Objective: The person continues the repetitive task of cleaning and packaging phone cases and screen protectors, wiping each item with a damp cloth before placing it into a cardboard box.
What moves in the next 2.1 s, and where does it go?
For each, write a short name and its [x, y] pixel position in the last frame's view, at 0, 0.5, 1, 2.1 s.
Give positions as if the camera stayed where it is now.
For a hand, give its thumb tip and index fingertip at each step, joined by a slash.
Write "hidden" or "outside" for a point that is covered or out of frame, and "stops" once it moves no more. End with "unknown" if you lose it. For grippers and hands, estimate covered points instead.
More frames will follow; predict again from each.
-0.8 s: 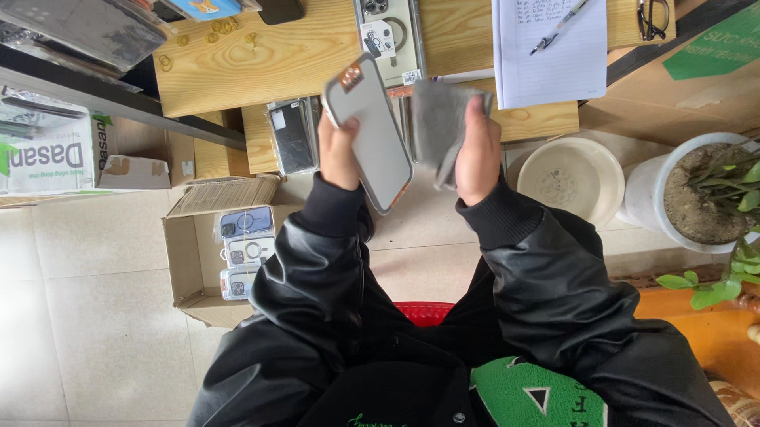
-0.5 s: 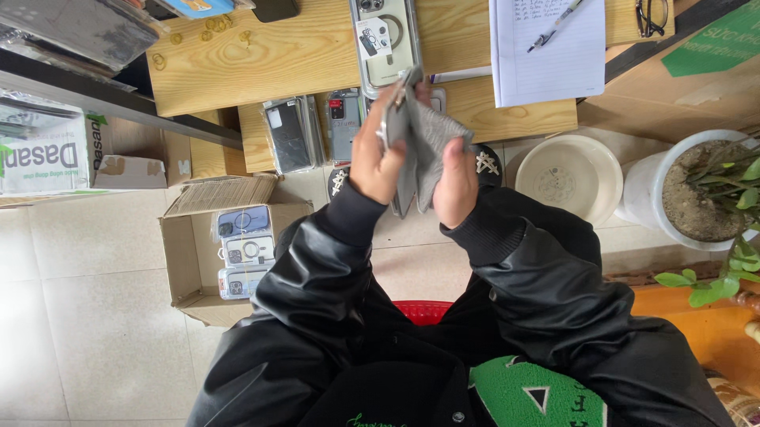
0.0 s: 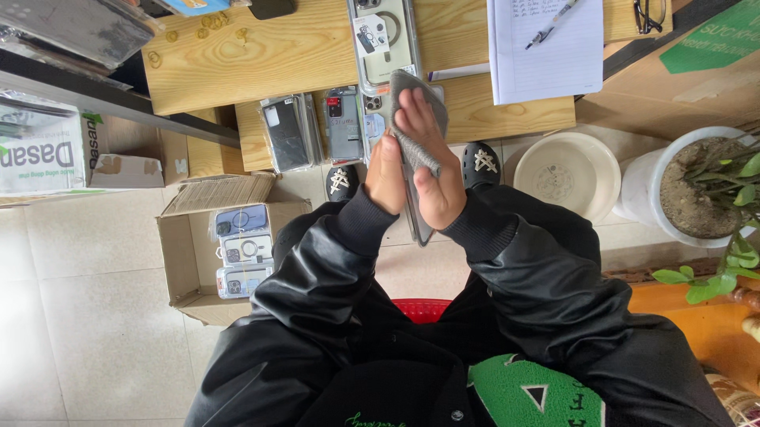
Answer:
gray phone case with orange accents: [411, 168] [409, 174] [336, 126] [391, 166]
gray cleaning cloth: [418, 122] [414, 126] [369, 177] [404, 116]
left hand: [386, 141]/[417, 119] [376, 130]/[403, 105] [293, 97]/[314, 76] [353, 130]/[396, 96]
right hand: [420, 177]/[399, 119] [393, 165]/[385, 111] [358, 234]/[333, 197] [393, 165]/[396, 104]

